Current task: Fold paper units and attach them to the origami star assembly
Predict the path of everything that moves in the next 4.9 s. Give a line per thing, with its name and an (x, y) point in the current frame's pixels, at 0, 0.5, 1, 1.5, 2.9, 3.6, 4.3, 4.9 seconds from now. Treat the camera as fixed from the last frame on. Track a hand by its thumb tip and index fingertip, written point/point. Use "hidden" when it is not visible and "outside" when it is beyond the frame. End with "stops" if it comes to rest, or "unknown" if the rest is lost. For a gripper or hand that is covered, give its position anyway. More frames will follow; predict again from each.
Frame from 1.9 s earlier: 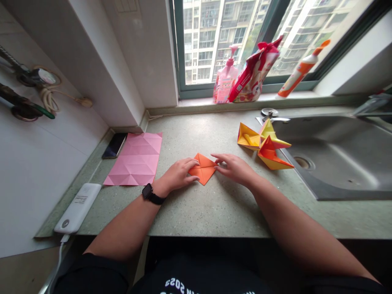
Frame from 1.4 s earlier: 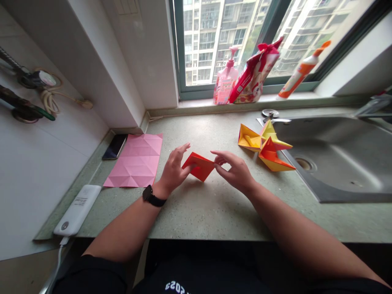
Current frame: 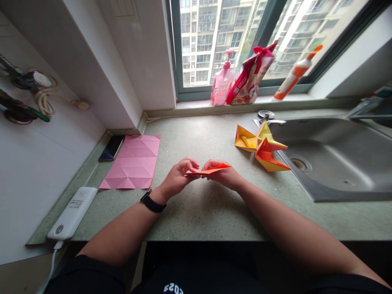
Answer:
orange origami paper unit: (208, 170) (202, 165) (202, 163) (199, 168) (200, 170) (197, 169) (200, 165) (200, 163)
left hand: (202, 176)/(191, 177) (191, 165)/(190, 166) (188, 165)/(191, 166) (189, 175)/(194, 173) (195, 175)/(195, 180) (192, 169)/(192, 164) (196, 170)/(201, 168) (197, 171)/(198, 173)
right hand: (201, 174)/(204, 175) (214, 164)/(212, 166) (214, 163)/(208, 163) (209, 174)/(202, 173) (208, 176)/(206, 179) (205, 167)/(207, 169) (205, 172)/(200, 170) (205, 176)/(200, 175)

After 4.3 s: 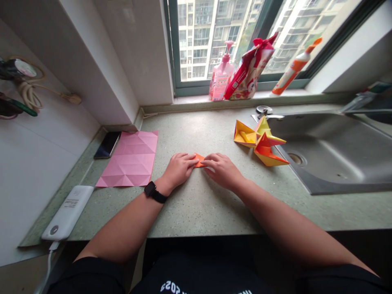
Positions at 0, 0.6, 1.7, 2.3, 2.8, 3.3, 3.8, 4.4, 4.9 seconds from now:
left hand: (195, 166)/(200, 164) (196, 167)/(197, 169) (192, 172)/(194, 172) (178, 165)/(177, 171) (202, 177)/(199, 160) (203, 177)/(200, 159) (197, 171)/(196, 154) (188, 160)/(190, 147) (194, 162)/(191, 151)
right hand: (205, 168)/(199, 166) (204, 172)/(199, 171) (200, 171)/(195, 172) (200, 171)/(197, 172) (202, 174)/(197, 173) (209, 163)/(204, 160) (207, 164)/(206, 162) (207, 161)/(208, 161) (204, 164)/(199, 153)

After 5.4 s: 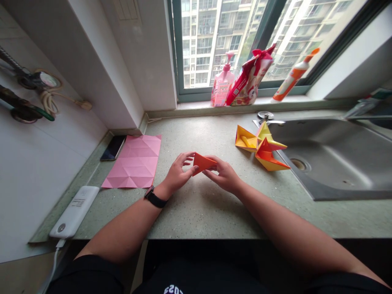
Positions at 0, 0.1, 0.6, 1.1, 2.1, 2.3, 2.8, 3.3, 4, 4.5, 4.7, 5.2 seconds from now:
orange origami paper unit: (203, 163) (204, 162) (203, 162) (204, 161) (200, 168) (200, 168) (200, 169) (198, 167) (200, 168) (197, 168) (199, 167) (200, 165)
left hand: (198, 167)/(197, 154) (202, 171)/(199, 154) (203, 173)/(199, 152) (196, 166)/(197, 155) (194, 167)/(200, 160) (194, 167)/(199, 160) (199, 172)/(202, 161) (201, 175)/(199, 158) (198, 181)/(201, 167) (193, 178)/(195, 182) (193, 169)/(192, 166) (192, 167)/(192, 166)
right hand: (202, 171)/(199, 161) (202, 171)/(200, 160) (205, 171)/(202, 157) (212, 162)/(208, 155) (205, 167)/(200, 160) (204, 165)/(199, 160) (201, 170)/(195, 164) (200, 172)/(196, 160) (201, 173)/(198, 159) (201, 174)/(198, 160) (201, 173)/(200, 159) (204, 163)/(198, 157)

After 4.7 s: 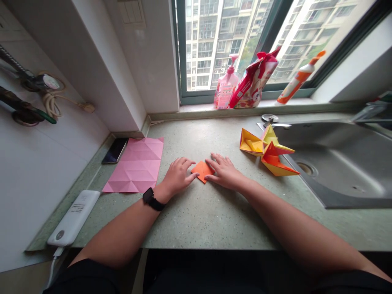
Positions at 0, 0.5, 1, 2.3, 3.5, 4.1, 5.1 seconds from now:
orange origami paper unit: (203, 171) (204, 169) (201, 170) (205, 160) (204, 165) (209, 171) (195, 176)
left hand: (197, 174)/(195, 170) (196, 172)/(196, 170) (202, 174)/(202, 174) (186, 159)/(182, 160) (194, 170)/(195, 169) (198, 173)/(195, 175) (192, 170)/(190, 166)
right hand: (205, 178)/(204, 162) (208, 167)/(203, 161) (205, 172)/(201, 174) (227, 152)/(225, 153) (215, 166)/(216, 162) (208, 171)/(206, 172) (195, 178)/(194, 167)

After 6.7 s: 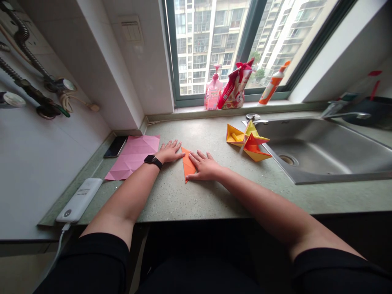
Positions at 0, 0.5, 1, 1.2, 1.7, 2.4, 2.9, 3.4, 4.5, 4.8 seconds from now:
orange origami paper unit: (188, 165) (188, 163) (187, 163) (188, 164) (191, 160) (195, 160) (201, 152) (272, 113) (262, 142) (262, 142)
left hand: (186, 155)/(181, 144) (182, 151)/(181, 153) (193, 157)/(194, 157) (194, 158)/(196, 157) (187, 158)/(191, 158) (187, 156)/(190, 158) (184, 147)/(186, 147) (203, 156)/(205, 157) (244, 156)/(248, 154) (245, 155)/(249, 153)
right hand: (185, 179)/(187, 156) (193, 158)/(193, 147) (195, 157)/(194, 148) (195, 158)/(194, 148) (200, 161)/(198, 149) (195, 161)/(197, 162) (202, 151)/(203, 153) (277, 109)/(277, 116) (263, 139)/(268, 142) (264, 139)/(271, 142)

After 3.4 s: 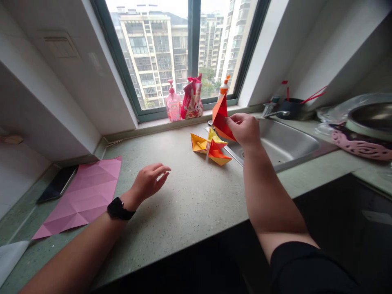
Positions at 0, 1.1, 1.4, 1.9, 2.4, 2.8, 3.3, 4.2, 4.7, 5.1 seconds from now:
orange origami paper unit: (222, 121) (221, 147) (222, 147) stops
left hand: (167, 173)/(170, 174) (210, 163)/(213, 160) (210, 162)/(214, 159) stops
right hand: (224, 117)/(226, 123) (222, 144)/(226, 147) stops

